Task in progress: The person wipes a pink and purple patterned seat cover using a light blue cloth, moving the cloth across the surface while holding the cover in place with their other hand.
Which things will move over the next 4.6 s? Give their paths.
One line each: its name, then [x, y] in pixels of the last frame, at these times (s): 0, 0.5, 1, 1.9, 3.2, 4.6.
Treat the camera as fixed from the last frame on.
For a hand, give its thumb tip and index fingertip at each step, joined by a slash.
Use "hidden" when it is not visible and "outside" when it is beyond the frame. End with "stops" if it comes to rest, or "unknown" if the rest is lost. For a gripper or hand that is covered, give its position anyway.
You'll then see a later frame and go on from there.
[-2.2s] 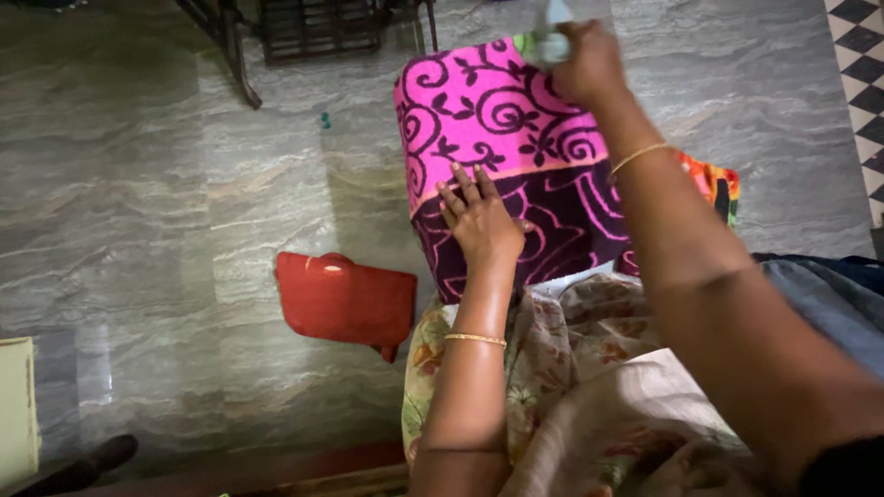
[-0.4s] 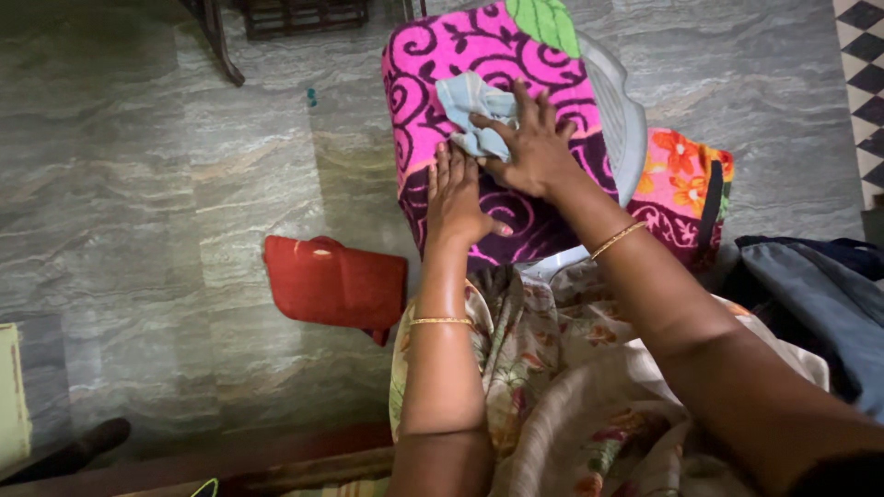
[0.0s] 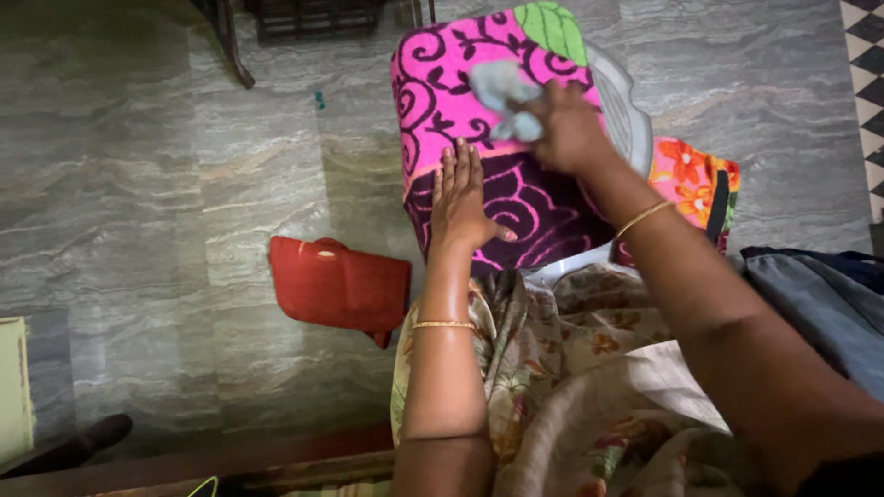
light blue cloth: [506, 97] [432, 94] [574, 50] [597, 176] [549, 102] [465, 115]
pink and purple patterned seat cover: [501, 138] [505, 135] [507, 137] [503, 138] [489, 128] [520, 104]
left hand: [512, 237]/[468, 145] [512, 236]/[470, 151] [514, 235]/[470, 143] [516, 228]/[472, 141] [485, 258]/[432, 152] [495, 221]/[474, 160]
right hand: [532, 146]/[511, 102] [473, 138]/[442, 100] [580, 111]/[576, 58] [598, 182]/[606, 148] [572, 152]/[550, 112] [486, 171]/[468, 134]

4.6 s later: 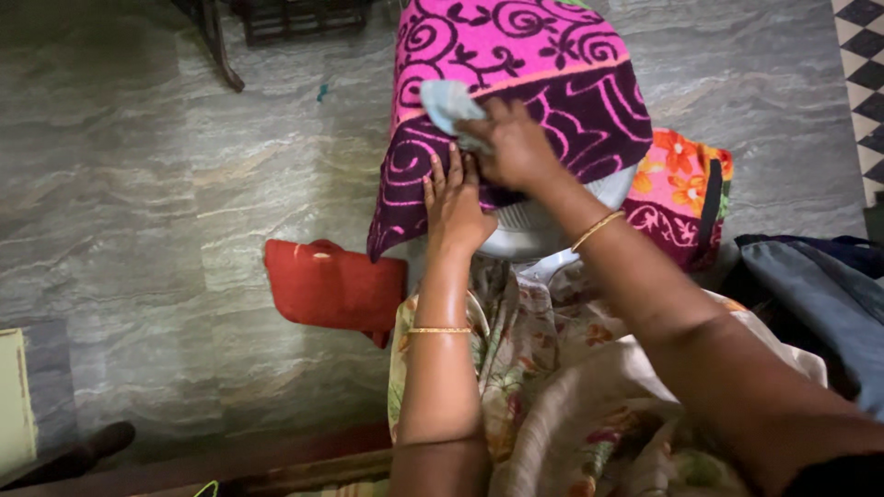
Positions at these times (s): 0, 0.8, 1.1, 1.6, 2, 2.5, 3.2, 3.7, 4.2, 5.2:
light blue cloth: [454, 109] [438, 111] [576, 66] [505, 99] [564, 111] [526, 128] [631, 71] [529, 69] [514, 61] [460, 112]
pink and purple patterned seat cover: [508, 97] [519, 90] [515, 92] [521, 94] [521, 94] [524, 87] [515, 92] [520, 91] [518, 92] [529, 131]
left hand: [487, 213]/[465, 154] [472, 183]/[439, 136] [478, 192]/[442, 143] [478, 196]/[443, 149] [480, 193]/[442, 144] [479, 193]/[444, 144] [483, 192]/[447, 141] [481, 195]/[446, 145] [487, 211]/[486, 151] [568, 222]/[570, 216]
right hand: [477, 164]/[458, 128] [469, 166]/[448, 112] [587, 103]/[576, 63] [508, 174]/[503, 116] [580, 168]/[566, 123] [530, 200]/[522, 145] [595, 123]/[615, 84] [548, 128]/[539, 78] [517, 127]/[513, 90] [495, 157]/[474, 123]

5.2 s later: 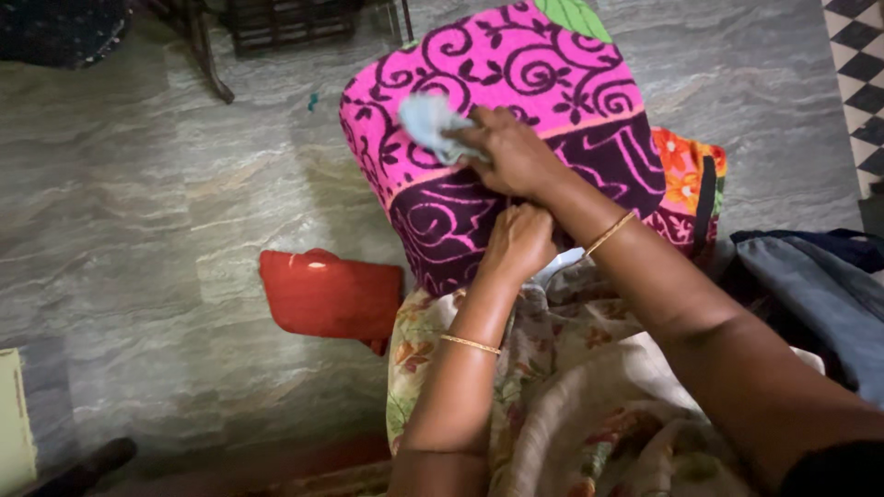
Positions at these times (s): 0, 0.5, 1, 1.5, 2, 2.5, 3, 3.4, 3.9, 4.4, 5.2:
light blue cloth: [435, 126] [618, 33] [442, 62] [422, 66] [401, 71] [550, 31] [474, 75] [618, 76] [642, 64] [582, 36] [563, 15]
pink and purple patterned seat cover: [504, 141] [487, 146] [486, 149] [480, 151] [489, 147] [484, 149] [488, 149] [489, 147] [504, 146] [497, 151] [492, 151]
left hand: [548, 229]/[550, 222] [542, 188]/[522, 170] [527, 236]/[471, 173] [530, 233]/[474, 170] [528, 234]/[474, 169] [530, 234]/[474, 171] [529, 233]/[474, 170] [532, 231]/[474, 167] [544, 226]/[502, 165] [539, 239]/[504, 170] [525, 231]/[503, 168]
right hand: [472, 167]/[450, 136] [605, 87]/[615, 51] [470, 102]/[464, 66] [528, 29]/[543, 12] [436, 105]/[419, 68] [541, 63]/[544, 51] [491, 115]/[496, 77] [616, 79]/[635, 64] [642, 107]/[656, 63] [569, 87]/[590, 57] [556, 34]/[580, 8]

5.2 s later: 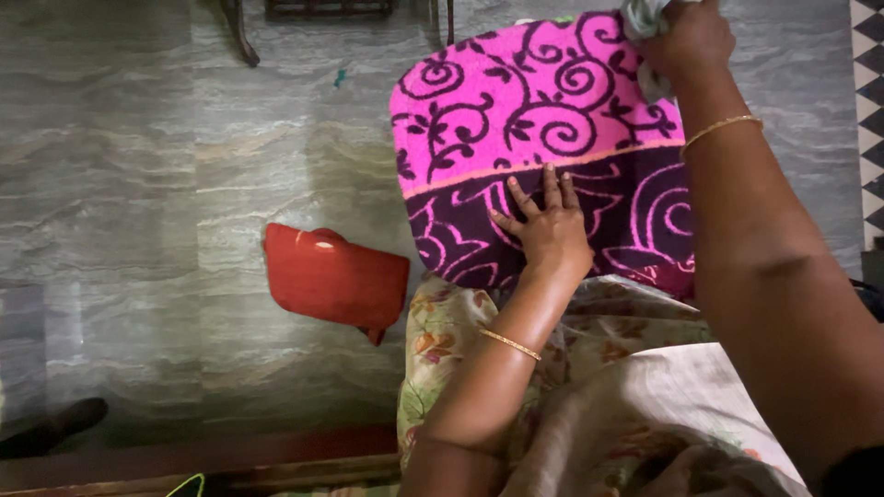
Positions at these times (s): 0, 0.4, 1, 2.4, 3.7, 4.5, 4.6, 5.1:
light blue cloth: [644, 21] [416, 80] [693, 72] [675, 117] [660, 102] [443, 186] [441, 193] [595, 205]
pink and purple patterned seat cover: [552, 155] [561, 152] [560, 152] [534, 130] [539, 120] [562, 135] [561, 132] [548, 133]
left hand: [573, 244]/[560, 173] [582, 223]/[562, 167] [568, 237]/[571, 171] [434, 176]/[428, 179] [428, 167]/[434, 166] [417, 154]/[437, 153] [431, 158]/[439, 159] [422, 167]/[425, 174]
right hand: [633, 39]/[663, 16] [441, 130]/[417, 91] [689, 93]/[698, 78] [653, 159]/[674, 136] [649, 144]/[660, 118] [468, 239]/[444, 212] [472, 252]/[445, 225] [633, 241]/[616, 218]

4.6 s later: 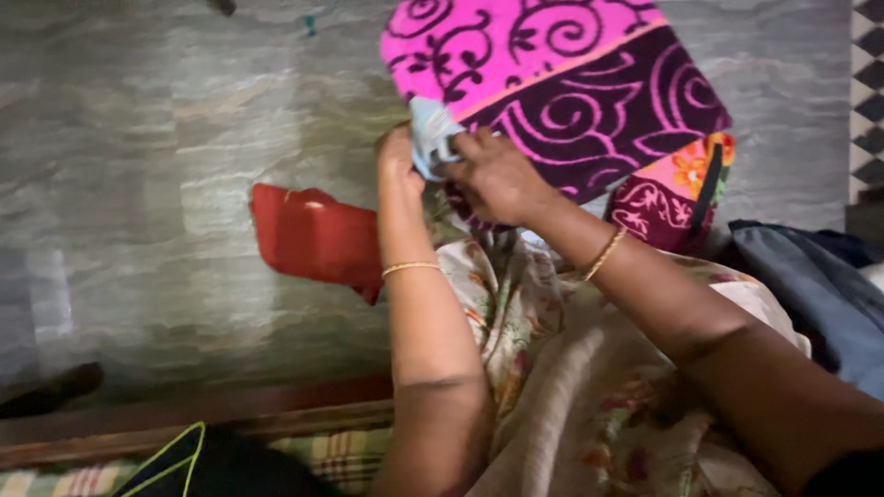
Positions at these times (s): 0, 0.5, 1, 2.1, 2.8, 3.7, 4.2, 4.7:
light blue cloth: [434, 135] [587, 147] [536, 118] [449, 88] outside outside outside [373, 31]
left hand: [421, 115]/[429, 116] [412, 128]/[415, 134] [428, 129]/[423, 131] [442, 150]/[424, 111] [446, 155]/[399, 81] [447, 160]/[402, 88] [453, 160]/[403, 82] [450, 160]/[400, 91]
right hand: [467, 196]/[438, 168] [624, 181]/[607, 158] [542, 189]/[530, 142] [464, 153]/[444, 116] [566, 39]/[592, 12] outside [461, 18]/[435, 2] [402, 86]/[382, 67]

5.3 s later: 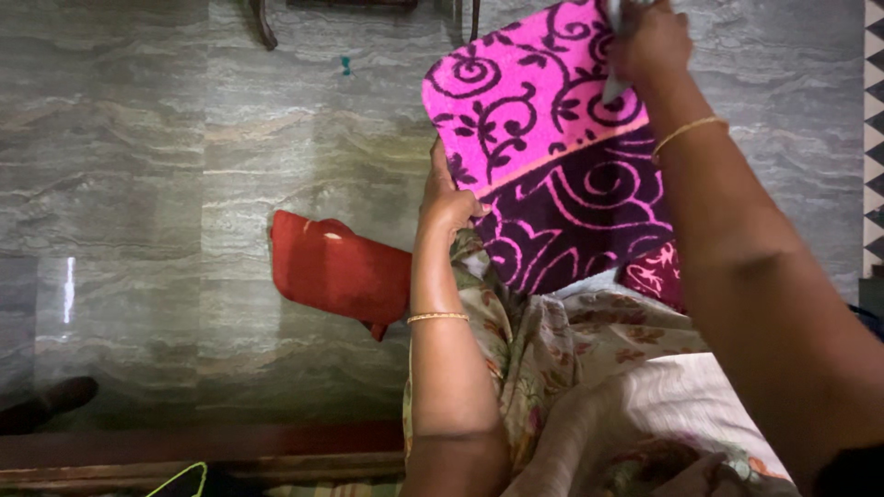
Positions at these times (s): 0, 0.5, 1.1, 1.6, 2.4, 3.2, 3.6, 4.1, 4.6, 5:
light blue cloth: [622, 22] [455, 126] [636, 47] [434, 79] [475, 89] [651, 100] [490, 221] [712, 166] [496, 214] [665, 169]
pink and purple patterned seat cover: [580, 145] [589, 145] [588, 148] [590, 143] [587, 146] [584, 144] [582, 141] [580, 142] [578, 134] [538, 166]
left hand: [480, 206]/[447, 131] [469, 194]/[438, 130] [475, 205]/[443, 132] [472, 209]/[438, 137] [471, 206]/[441, 135] [470, 196]/[439, 132] [441, 178]/[417, 128] [455, 171]/[422, 134] [453, 190]/[449, 143] [385, 212]/[326, 168]
right hand: [618, 47]/[623, 19] [480, 202]/[456, 160] [640, 91]/[640, 45] [473, 130]/[441, 98] [493, 173]/[466, 122] [627, 174]/[627, 125] [513, 300]/[489, 243] [683, 216]/[700, 177] [517, 288]/[494, 233] [655, 215]/[662, 172]

